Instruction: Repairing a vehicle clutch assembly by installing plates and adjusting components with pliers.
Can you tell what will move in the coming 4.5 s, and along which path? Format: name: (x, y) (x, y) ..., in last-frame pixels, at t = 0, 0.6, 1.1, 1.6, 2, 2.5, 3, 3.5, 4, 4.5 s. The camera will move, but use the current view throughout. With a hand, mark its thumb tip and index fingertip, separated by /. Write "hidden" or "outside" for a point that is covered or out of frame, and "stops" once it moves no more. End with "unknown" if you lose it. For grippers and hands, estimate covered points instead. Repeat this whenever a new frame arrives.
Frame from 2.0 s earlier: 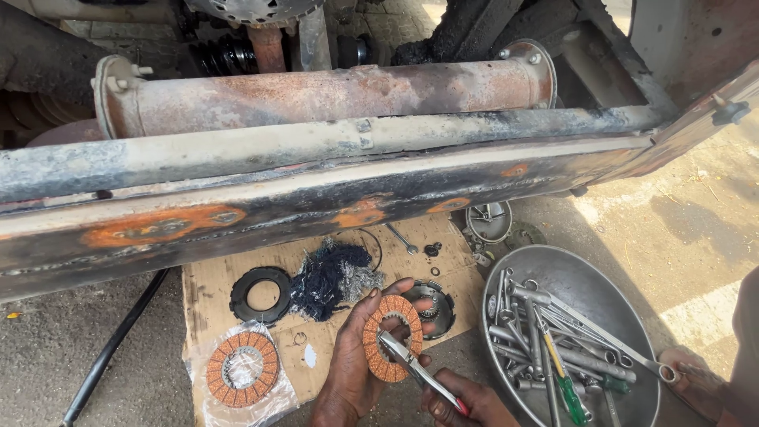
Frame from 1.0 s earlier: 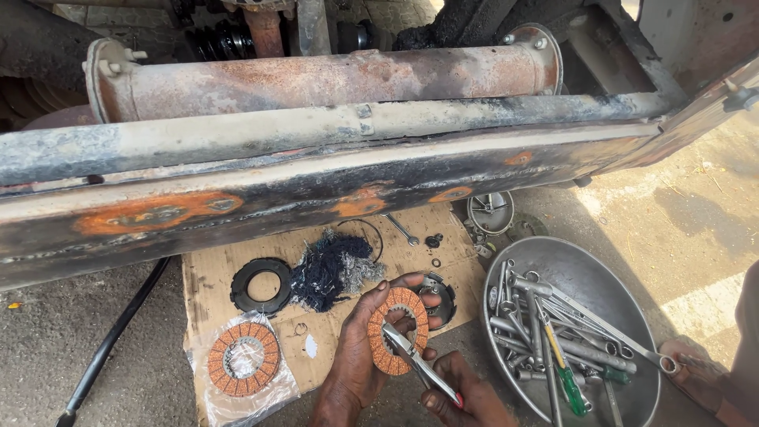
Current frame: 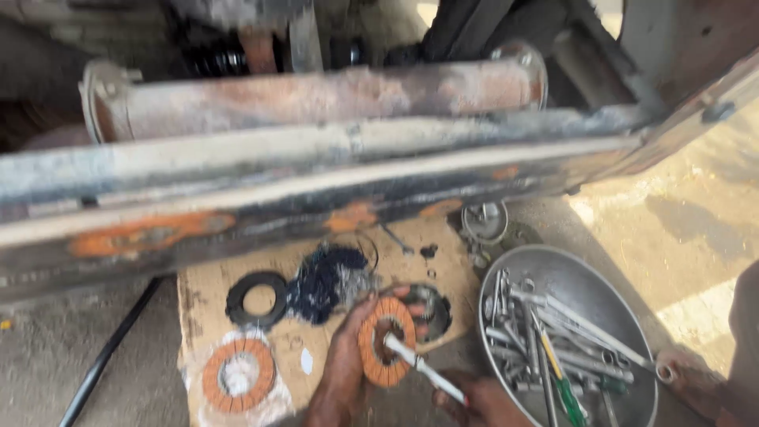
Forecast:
orange clutch friction plate: (387, 342) (394, 342) (403, 343) (393, 344) (396, 342) (402, 344) (394, 339) (400, 341) (402, 339) (382, 338)
left hand: (368, 289)/(406, 283) (375, 297)/(415, 295) (390, 297)/(421, 303) (368, 296)/(412, 292) (373, 294)/(419, 295) (383, 301)/(415, 300) (372, 292)/(417, 297) (379, 296)/(425, 302) (388, 296)/(417, 295) (357, 289)/(405, 281)
right hand: (441, 390)/(434, 367) (428, 398)/(427, 393) (417, 401)/(422, 401) (434, 400)/(433, 410) (429, 401)/(426, 393) (422, 393)/(428, 394) (441, 393)/(440, 393) (432, 398)/(422, 369) (427, 399)/(429, 395) (429, 394)/(421, 392)

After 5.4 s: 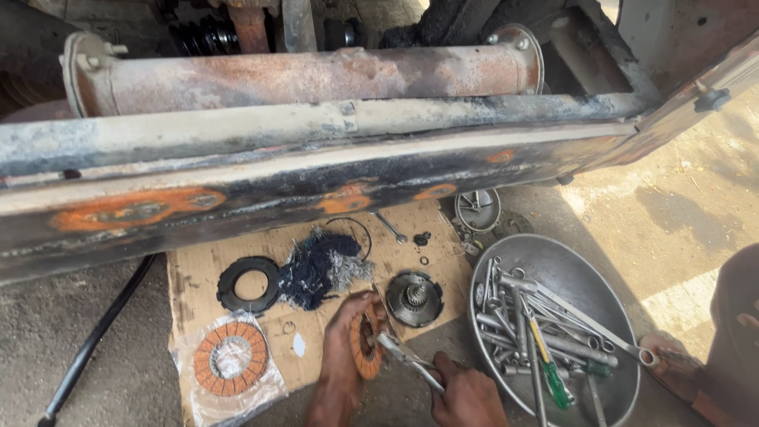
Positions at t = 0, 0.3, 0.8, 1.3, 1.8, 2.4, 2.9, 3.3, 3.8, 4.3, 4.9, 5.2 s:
orange clutch friction plate: (366, 342) (378, 332) (381, 327) (390, 329) (395, 331) (398, 333) (405, 337) (401, 334) (401, 332) (402, 334) (404, 339) (408, 341)
red-handled pliers: (413, 363) (436, 348) (443, 360) (424, 362) (423, 363) (425, 365) (420, 369) (425, 362) (430, 362) (429, 362) (427, 369) (427, 372)
left hand: (380, 302)/(381, 302) (345, 291)/(385, 288) (352, 289)/(397, 280) (366, 288)/(408, 282) (371, 287)/(415, 285) (380, 290)/(423, 289) (388, 288)/(418, 297) (383, 285)/(425, 294) (378, 282)/(424, 289) (383, 281)/(427, 293) (392, 287)/(430, 300) (399, 287)/(429, 303)
right hand: (436, 384)/(440, 376) (440, 374)/(451, 373) (455, 415)/(444, 385) (435, 392)/(430, 398) (434, 389)/(433, 398) (430, 397)/(437, 392) (414, 389)/(421, 382) (435, 393)/(425, 373) (447, 394)/(437, 371) (442, 390)/(441, 375) (431, 396)/(426, 365) (423, 396)/(426, 375)

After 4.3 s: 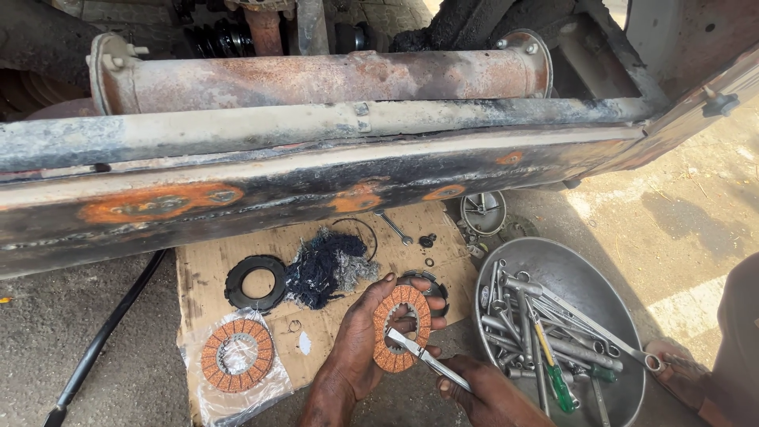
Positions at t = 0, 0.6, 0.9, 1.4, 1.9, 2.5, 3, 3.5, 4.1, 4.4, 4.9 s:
orange clutch friction plate: (402, 329) (404, 333) (408, 336) (407, 333) (387, 324) (379, 319) (364, 306) (367, 311) (376, 318) stops
red-handled pliers: (428, 358) (426, 364) (425, 368) (424, 369) (438, 354) (490, 351) (472, 402) (471, 378) (440, 364) (422, 357) (439, 343)
left hand: (384, 276)/(427, 288) (393, 282)/(431, 295) (400, 281)/(429, 298) (388, 282)/(430, 288) (360, 275)/(412, 270) (348, 278)/(392, 262) (331, 266)/(376, 250) (321, 270)/(372, 255) (345, 277)/(390, 262) (361, 279)/(408, 270) (348, 285)/(396, 270)
right hand: (440, 386)/(439, 371) (429, 391)/(424, 361) (422, 392)/(424, 371) (422, 397)/(429, 399) (449, 383)/(442, 397) (488, 351)/(470, 344) (468, 389)/(474, 371) (474, 402)/(475, 379) (445, 399)/(437, 398) (434, 386)/(426, 390) (445, 373)/(433, 371)

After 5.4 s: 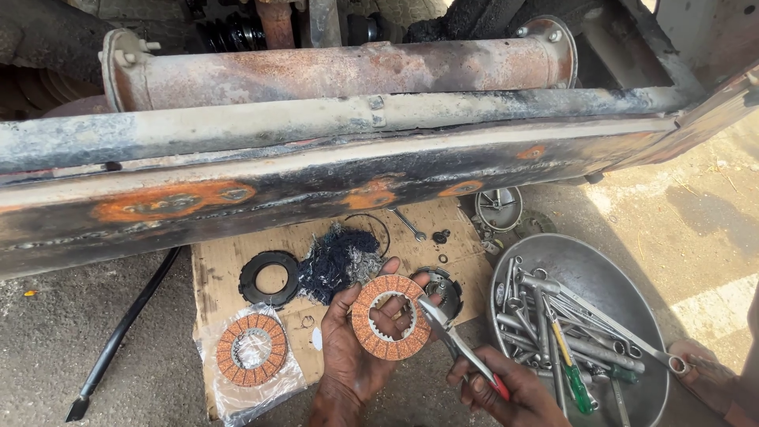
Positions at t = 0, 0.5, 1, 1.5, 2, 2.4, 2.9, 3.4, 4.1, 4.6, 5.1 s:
orange clutch friction plate: (391, 317) (406, 326) (410, 330) (418, 334) (409, 330) (412, 333) (414, 334) (402, 329) (409, 330) (413, 337) (394, 337)
red-handled pliers: (460, 345) (436, 364) (433, 364) (426, 369) (438, 360) (435, 360) (429, 367) (418, 365) (432, 363) stops
left hand: (351, 285)/(395, 261) (382, 285)/(431, 279) (390, 286)/(438, 287) (410, 285)/(438, 300) (387, 280)/(432, 289) (390, 282)/(434, 294) (401, 280)/(434, 297) (379, 277)/(421, 278) (384, 284)/(428, 282) (395, 287)/(436, 294) (392, 289)/(404, 293)
right hand: (467, 381)/(461, 378) (448, 392)/(440, 395) (435, 394)/(441, 365) (420, 388)/(423, 379) (445, 392)/(447, 395) (448, 394)/(445, 368) (436, 393)/(434, 383) (425, 393)/(421, 406) (441, 395)/(439, 390) (441, 400)/(441, 393) (455, 388)/(461, 376)

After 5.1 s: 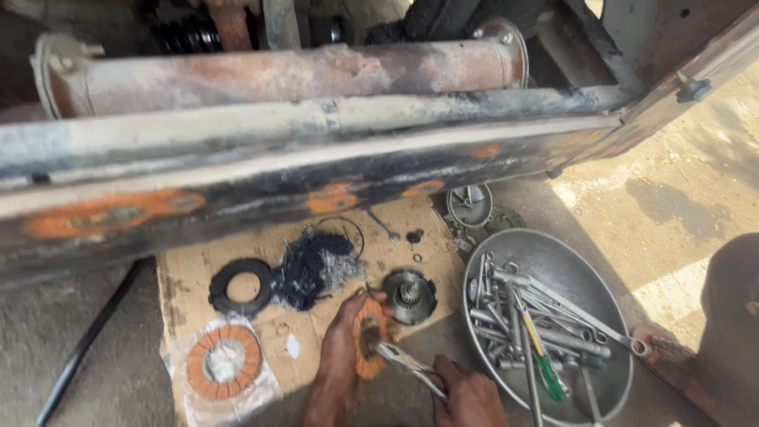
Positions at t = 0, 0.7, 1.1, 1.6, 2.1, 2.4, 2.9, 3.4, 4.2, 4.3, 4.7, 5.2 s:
orange clutch friction plate: (370, 338) (379, 331) (388, 333) (386, 333) (384, 330) (387, 332) (358, 336) (353, 324) (368, 330) (370, 331) (378, 333) (379, 334)
red-handled pliers: (412, 366) (412, 361) (413, 362) (408, 367) (411, 360) (409, 364) (435, 336) (423, 353) (404, 358) stops
left hand: (366, 291)/(379, 294) (355, 283)/(400, 285) (370, 285)/(411, 293) (369, 285)/(402, 295) (362, 282)/(402, 288) (372, 283)/(406, 291) (327, 301)/(358, 295) (300, 291)/(354, 273) (345, 285)/(391, 286) (349, 286)/(394, 288) (355, 287)/(402, 291) (362, 286)/(404, 294)
right hand: (434, 384)/(440, 372) (426, 391)/(426, 382) (416, 403)/(429, 394) (412, 390)/(423, 397) (422, 387)/(422, 388) (410, 386)/(416, 387) (437, 358)/(448, 358) (432, 384)/(435, 391) (416, 392)/(416, 383) (417, 394)/(414, 380) (418, 396)/(410, 363) (417, 387)/(422, 366)

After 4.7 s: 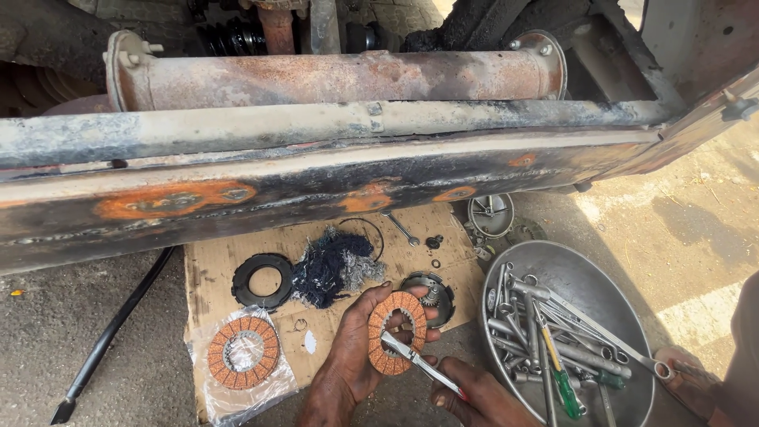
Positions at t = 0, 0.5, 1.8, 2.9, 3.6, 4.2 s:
red-handled pliers: (421, 362) (422, 365) (423, 357) (415, 378) (428, 371) (426, 373)
left hand: (378, 286)/(422, 293) (384, 286)/(425, 297) (379, 287)/(422, 287) (406, 297)/(432, 309) (400, 288)/(432, 302) (401, 289)/(431, 303)
right hand: (432, 399)/(424, 366) (431, 390)/(437, 370) (431, 391)/(425, 361) (416, 397)/(427, 400) (434, 397)/(435, 390) (432, 403)/(437, 399)

